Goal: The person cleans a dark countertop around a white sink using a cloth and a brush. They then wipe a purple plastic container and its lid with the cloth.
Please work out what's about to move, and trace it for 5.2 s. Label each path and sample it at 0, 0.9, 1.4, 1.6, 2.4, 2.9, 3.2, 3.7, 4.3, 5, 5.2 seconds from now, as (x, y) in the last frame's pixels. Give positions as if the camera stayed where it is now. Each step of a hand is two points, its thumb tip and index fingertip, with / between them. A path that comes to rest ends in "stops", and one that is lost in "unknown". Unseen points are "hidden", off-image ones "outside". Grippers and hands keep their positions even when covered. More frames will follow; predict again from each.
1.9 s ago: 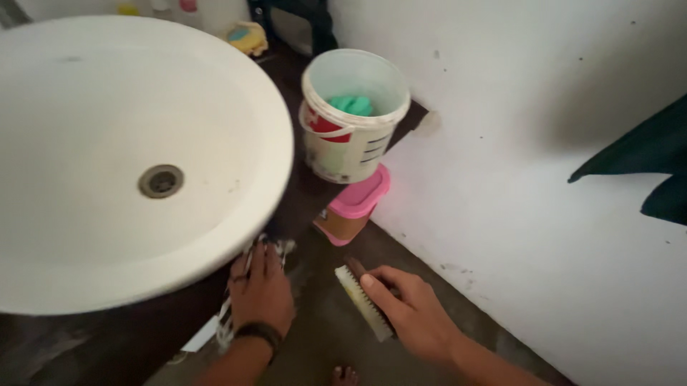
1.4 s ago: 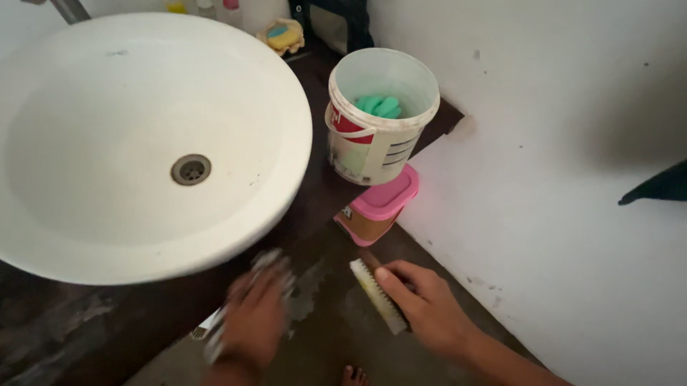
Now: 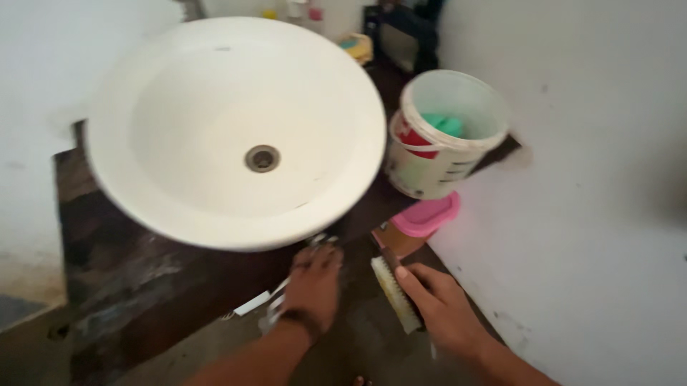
black and white striped cloth: (295, 279) (286, 267) (360, 219) (295, 270) (139, 287) (143, 314) (159, 289) (252, 295) (348, 231) (353, 244) (307, 271)
wooden scrub brush: (397, 292) (385, 299) (418, 305) (407, 309) (290, 335) (274, 351) (279, 344) (361, 304) (476, 248) (473, 240) (449, 242)
left hand: (329, 276)/(335, 248) (304, 306)/(305, 268) (374, 245)/(376, 224) (312, 290)/(321, 263) (132, 272)/(136, 252) (139, 304)/(153, 274) (160, 317)/(165, 290) (284, 296)/(288, 271) (388, 216)/(379, 191) (389, 239)/(397, 218) (351, 267)/(356, 240)
right hand: (398, 271)/(391, 284) (386, 279)/(380, 288) (422, 287)/(412, 297) (410, 288)/(401, 299) (290, 314)/(292, 321) (276, 330)/(280, 337) (282, 322)/(284, 330) (363, 282)/(357, 285) (482, 230)/(469, 242) (476, 221)/(461, 229) (450, 223)/(439, 235)

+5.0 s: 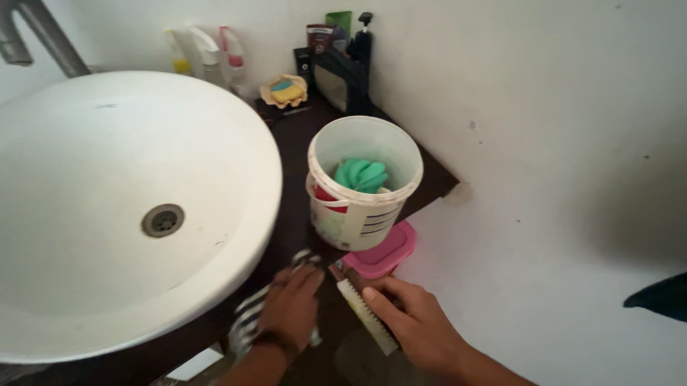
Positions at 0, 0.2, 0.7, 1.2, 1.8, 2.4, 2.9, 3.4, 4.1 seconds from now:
black and white striped cloth: (263, 306) (209, 339) (46, 366) outside (146, 359) (267, 292) (273, 294) (271, 339) outside
wooden scrub brush: (368, 313) (340, 318) (208, 382) outside (268, 374) (387, 308) (436, 240) (433, 196) (447, 254)
white plastic paint bucket: (362, 184) (362, 184) (362, 184) (362, 184) (362, 184) (362, 184) (362, 184) (365, 186) (372, 233)
left hand: (305, 297)/(315, 274) (262, 331)/(272, 299) outside/(65, 360) (30, 339)/(42, 305) (176, 366)/(179, 345) (306, 288)/(311, 258) (317, 291)/(321, 263) (272, 347)/(274, 324) outside
right hand: (368, 294)/(360, 297) (338, 298)/(335, 306) (204, 362)/(216, 362) outside (264, 349)/(272, 355) (386, 287)/(379, 300) (458, 209)/(426, 223) (413, 176)/(409, 177) (414, 248)/(425, 238)

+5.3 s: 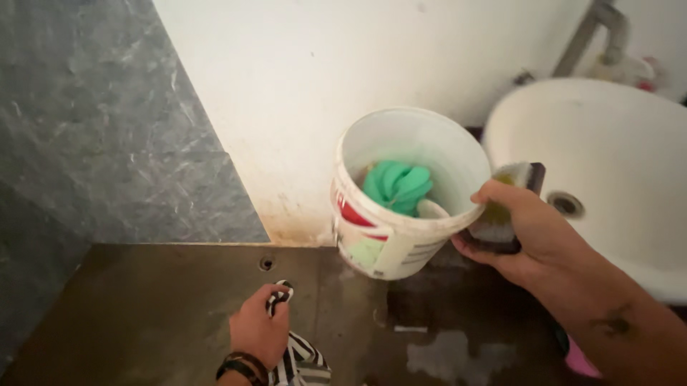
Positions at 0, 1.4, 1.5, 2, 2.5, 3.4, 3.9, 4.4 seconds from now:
black and white striped cloth: (295, 348) (284, 196) (287, 194) (306, 182) (317, 177) (320, 180) (332, 184) (408, 184)
wooden scrub brush: (507, 207) (485, 96) (486, 96) (480, 101) (479, 106) (475, 111) (454, 118) (454, 197)
white plastic paint bucket: (408, 193) (453, 96) (454, 96) (455, 99) (458, 101) (455, 107) (448, 104) (448, 104)
left hand: (280, 301)/(280, 292) (285, 195)/(289, 189) (288, 191)/(293, 186) (312, 164)/(318, 164) (326, 156)/(333, 156) (328, 168)/(336, 166) (348, 158)/(353, 159) (407, 189)/(417, 172)
right hand: (473, 193)/(472, 183) (464, 80)/(472, 96) (463, 82)/(480, 100) (460, 83)/(470, 106) (463, 84)/(473, 110) (460, 91)/(468, 108) (459, 89)/(462, 109) (468, 173)/(449, 190)

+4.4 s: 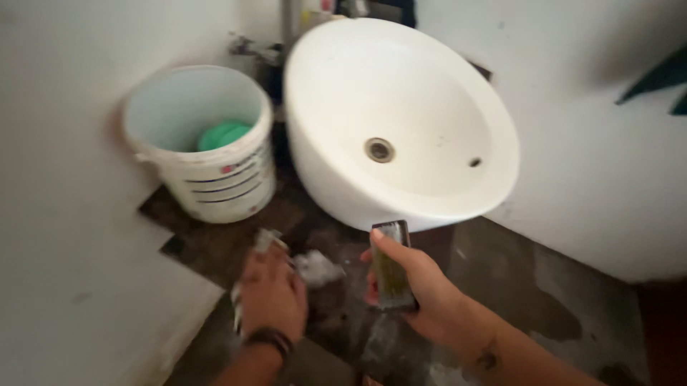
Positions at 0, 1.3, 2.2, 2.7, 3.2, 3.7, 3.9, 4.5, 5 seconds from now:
black and white striped cloth: (284, 268) (425, 277) (395, 291) (393, 289) (436, 242) (473, 168) (483, 139) (476, 178) (470, 214)
wooden scrub brush: (393, 266) (597, 257) (564, 240) (562, 211) (577, 147) (590, 107) (591, 96) (583, 91) (577, 97)
left hand: (292, 274)/(278, 247) (457, 262)/(445, 235) (434, 289)/(425, 260) (424, 290)/(418, 275) (460, 223)/(454, 210) (487, 150)/(471, 133) (505, 120)/(497, 115) (465, 209)/(449, 198) (461, 204)/(442, 189)
right hand: (379, 233)/(371, 259) (587, 216)/(566, 254) (555, 199)/(536, 239) (548, 175)/(537, 214) (560, 124)/(556, 155) (575, 87)/(574, 116) (576, 75)/(575, 103) (568, 69)/(569, 96) (562, 75)/(565, 101)

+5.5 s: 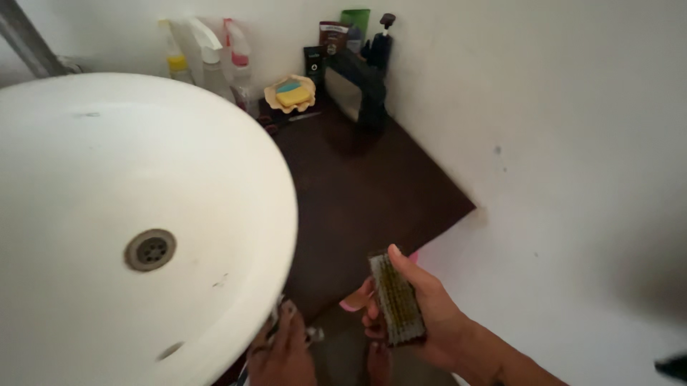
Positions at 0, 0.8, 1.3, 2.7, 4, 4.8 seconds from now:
black and white striped cloth: (281, 327) (273, 225) (274, 181) (319, 238) (425, 220) (374, 228)
wooden scrub brush: (396, 297) (444, 210) (449, 196) (487, 180) (497, 175) (502, 169)
left hand: (297, 337)/(293, 300) (285, 206)/(256, 197) (306, 164)/(294, 153) (322, 226)/(302, 203) (416, 224)/(411, 212) (373, 235)/(359, 218)
right hand: (393, 245)/(363, 296) (429, 173)/(420, 213) (438, 161)/(426, 200) (481, 143)/(466, 179) (494, 136)/(473, 173) (502, 133)/(481, 166)

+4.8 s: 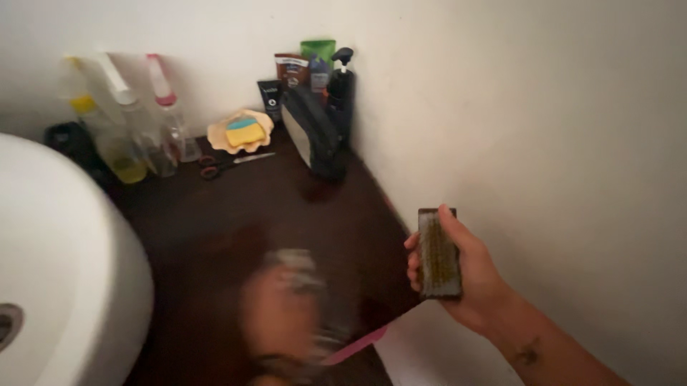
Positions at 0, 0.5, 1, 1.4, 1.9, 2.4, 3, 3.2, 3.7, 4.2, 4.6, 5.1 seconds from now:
black and white striped cloth: (301, 289) (258, 228) (323, 203) (366, 201) (356, 279) (388, 311) (338, 348) outside outside hidden hidden hidden
wooden scrub brush: (439, 253) (434, 261) (454, 262) (460, 268) (467, 269) (435, 273) (375, 295) (323, 315) outside outside hidden outside
left hand: (296, 298)/(285, 274) (261, 223)/(245, 209) (323, 211)/(317, 188) (369, 202)/(368, 185) (353, 284)/(346, 269) (363, 321)/(371, 300) (319, 366)/(328, 341) outside/(258, 374) outside unknown
right hand: (445, 206)/(413, 244) (437, 216)/(409, 253) (459, 218)/(427, 254) (466, 225)/(433, 260) (477, 224)/(442, 260) (441, 226)/(409, 265) (391, 257)/(349, 282) (335, 295)/(301, 308) outside unknown

